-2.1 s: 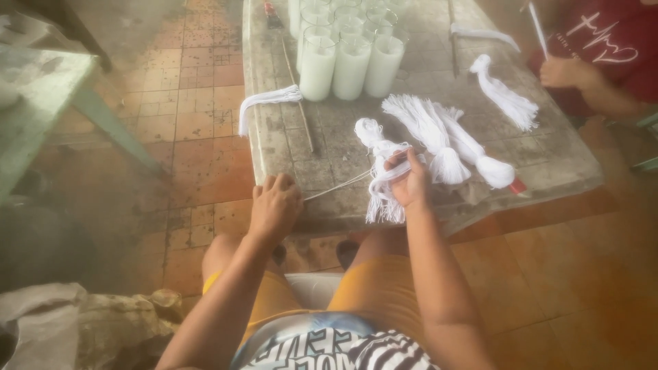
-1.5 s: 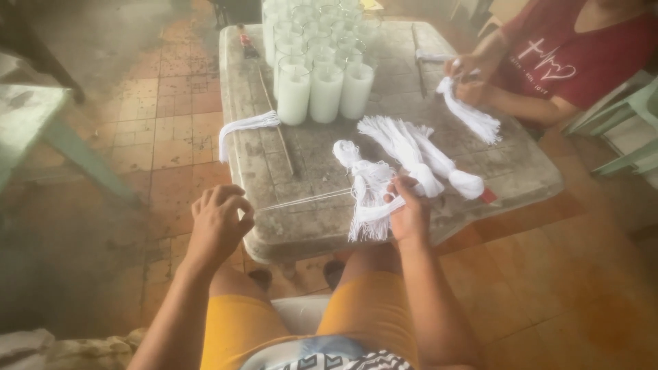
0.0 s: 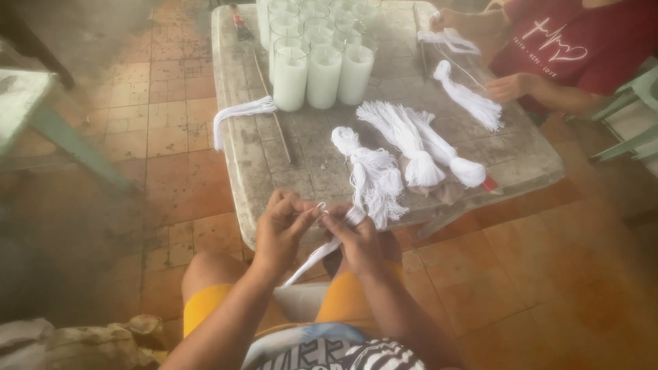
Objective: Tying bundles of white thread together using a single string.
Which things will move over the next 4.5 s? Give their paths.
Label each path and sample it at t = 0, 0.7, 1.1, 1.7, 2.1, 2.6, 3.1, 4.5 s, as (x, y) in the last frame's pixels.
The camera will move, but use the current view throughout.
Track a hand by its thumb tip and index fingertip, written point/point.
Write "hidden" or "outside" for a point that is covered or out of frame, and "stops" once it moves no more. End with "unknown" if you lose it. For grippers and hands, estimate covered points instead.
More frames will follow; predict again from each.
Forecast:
thin hank of knotted white strings: (341, 231) (344, 233) (348, 237) (399, 207) (409, 137) (378, 143) (353, 167) (365, 171)
frayed white thread bundle: (372, 175) (372, 175) (372, 175) (372, 175) (372, 175) (363, 174) (367, 186) (356, 184)
single white string: (322, 208) (327, 217) (342, 219) hidden hidden hidden hidden hidden
left hand: (316, 212)/(315, 214) (323, 220)/(322, 222) (327, 220)/(325, 220) (340, 240)/(344, 241) (321, 188)/(326, 183) (323, 190)/(328, 183) (318, 185)/(321, 169) (293, 169)/(291, 170)
right hand: (324, 216)/(325, 218) (332, 217)/(332, 218) (361, 207)/(361, 226) (427, 169)/(434, 141) (385, 125)/(387, 127) (354, 142)/(356, 143) (323, 174)/(330, 177) (343, 175)/(341, 178)

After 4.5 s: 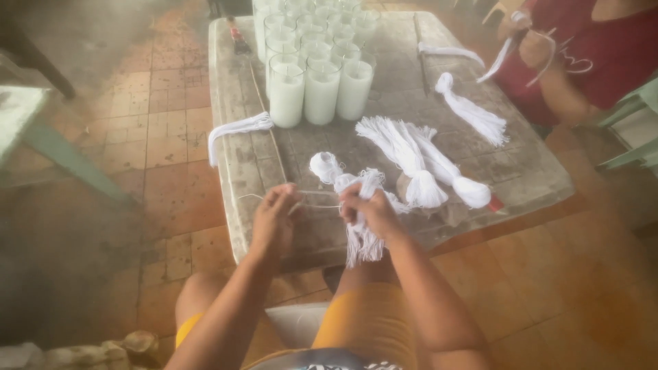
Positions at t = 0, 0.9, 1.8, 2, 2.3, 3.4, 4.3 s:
thin hank of knotted white strings: (367, 191) (372, 212) (370, 215) (372, 213) (373, 212) (313, 265) (334, 253)
single white string: (308, 199) (305, 188) (320, 194) (316, 197) (289, 201) (290, 291) (303, 256)
left hand: (292, 190)/(290, 190) (263, 194)/(261, 197) (285, 191)/(282, 191) (278, 195)/(277, 193) (218, 215)/(224, 217) (298, 259)/(299, 262) (302, 259)/(299, 263)
right hand: (344, 195)/(342, 198) (389, 175)/(388, 173) (391, 181)/(392, 187) (397, 179)/(399, 184) (378, 181)/(378, 181) (299, 243)/(303, 258) (306, 251)/(304, 250)

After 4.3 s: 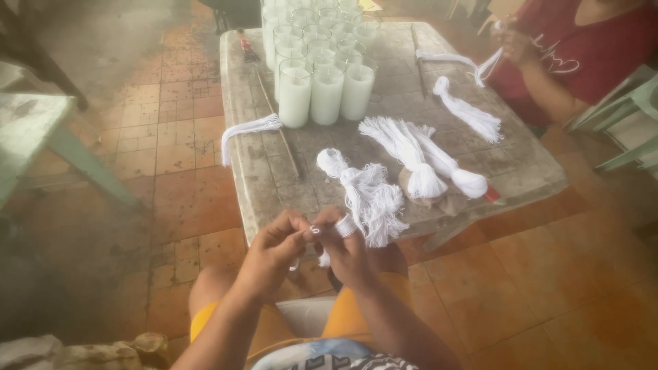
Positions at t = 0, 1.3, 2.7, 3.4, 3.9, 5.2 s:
thin hank of knotted white strings: (342, 229) (387, 214) (361, 185) (359, 185) (359, 183) (348, 198)
frayed white thread bundle: (367, 195) (367, 195) (375, 191) (379, 191) (381, 190) (366, 193)
left hand: (313, 234)/(310, 238) (336, 249)/(340, 252) (323, 166)/(324, 168) (331, 170)/(330, 166) (325, 163)/(327, 165) (329, 195)/(332, 194)
right hand: (316, 227)/(315, 227) (390, 198)/(398, 160) (339, 191)/(344, 172) (332, 194)/(340, 175) (330, 189)/(337, 175) (325, 199)/(328, 202)

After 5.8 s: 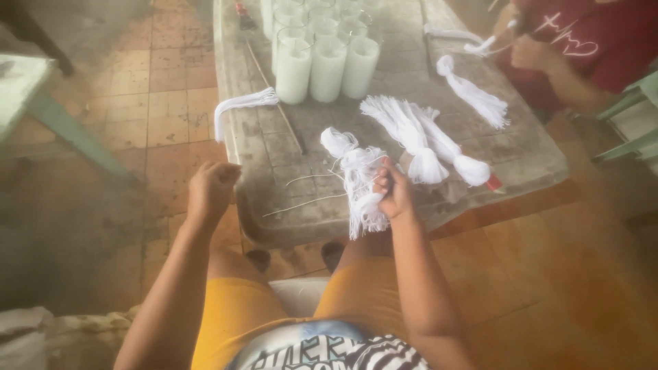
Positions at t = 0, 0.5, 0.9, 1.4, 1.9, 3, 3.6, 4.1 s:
thin hank of knotted white strings: (374, 200) (371, 202) (367, 205) (370, 204) (389, 216) (341, 238) (346, 238) (334, 256)
single white string: (314, 190) (318, 190) (308, 199) (312, 198) (312, 202) (307, 237) (315, 230) (315, 235)
left hand: (236, 171)/(239, 168) (284, 186)/(282, 188) (264, 212)/(263, 211) (261, 219)/(260, 216) (263, 210)/(263, 212) (302, 241)/(303, 247) (302, 233)/(301, 233) (309, 241)/(309, 241)
right hand: (385, 158)/(385, 162) (386, 161)/(384, 163) (375, 163)/(377, 165) (375, 163)/(376, 165) (404, 172)/(404, 174) (313, 237)/(311, 240) (317, 238)/(316, 240) (319, 238)/(319, 239)

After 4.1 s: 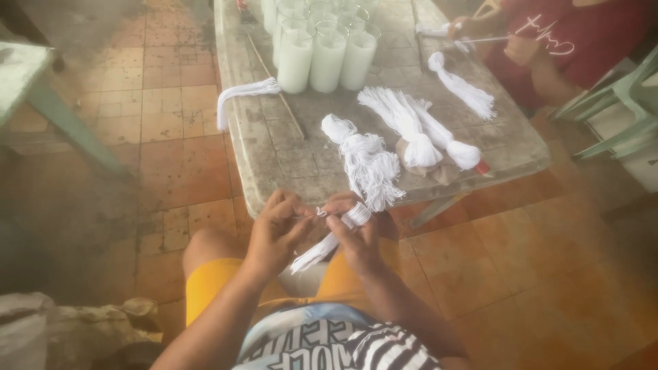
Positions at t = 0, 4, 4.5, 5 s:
left hand: (315, 218)/(315, 218) (307, 253)/(304, 246) (302, 253)/(300, 252) (303, 251)/(299, 251)

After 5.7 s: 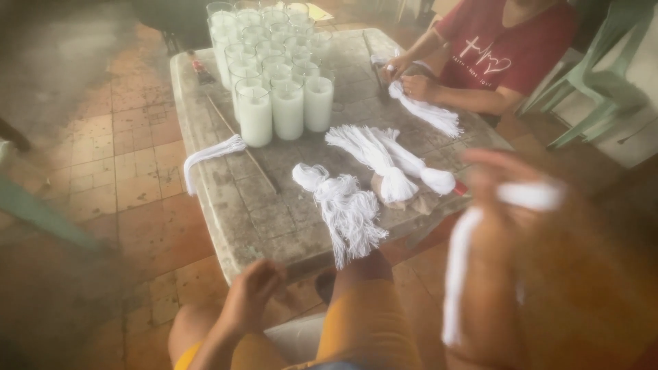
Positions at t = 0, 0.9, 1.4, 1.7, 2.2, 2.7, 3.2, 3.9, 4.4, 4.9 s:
thin hank of knotted white strings: (473, 221) (332, 190) (337, 191) (345, 185) (323, 208) (342, 218) (345, 224) (343, 225) (339, 224) (360, 223)
frayed white thread bundle: (343, 208) (347, 213) (350, 218) (346, 215) (333, 197) stops
single white string: hidden hidden hidden (259, 200) (179, 252) (286, 210) (288, 221) (283, 220) stops
left hand: (283, 275)/(284, 276) (290, 189)/(290, 186) (294, 192)/(294, 190) (209, 220)/(209, 208) (235, 208)/(241, 205) (241, 209)/(239, 211) (234, 215)/(235, 214) (242, 231)/(238, 230) (232, 245)/(225, 243) (229, 246)/(222, 230)
right hand: (496, 178)/(524, 173) (318, 205)/(315, 192) (322, 201)/(320, 187) (330, 193)/(333, 180) (298, 211)/(293, 203) (344, 185)/(347, 190) (354, 181)/(352, 185) (351, 184)/(350, 186) (339, 191)/(339, 192) (356, 192)/(350, 199)

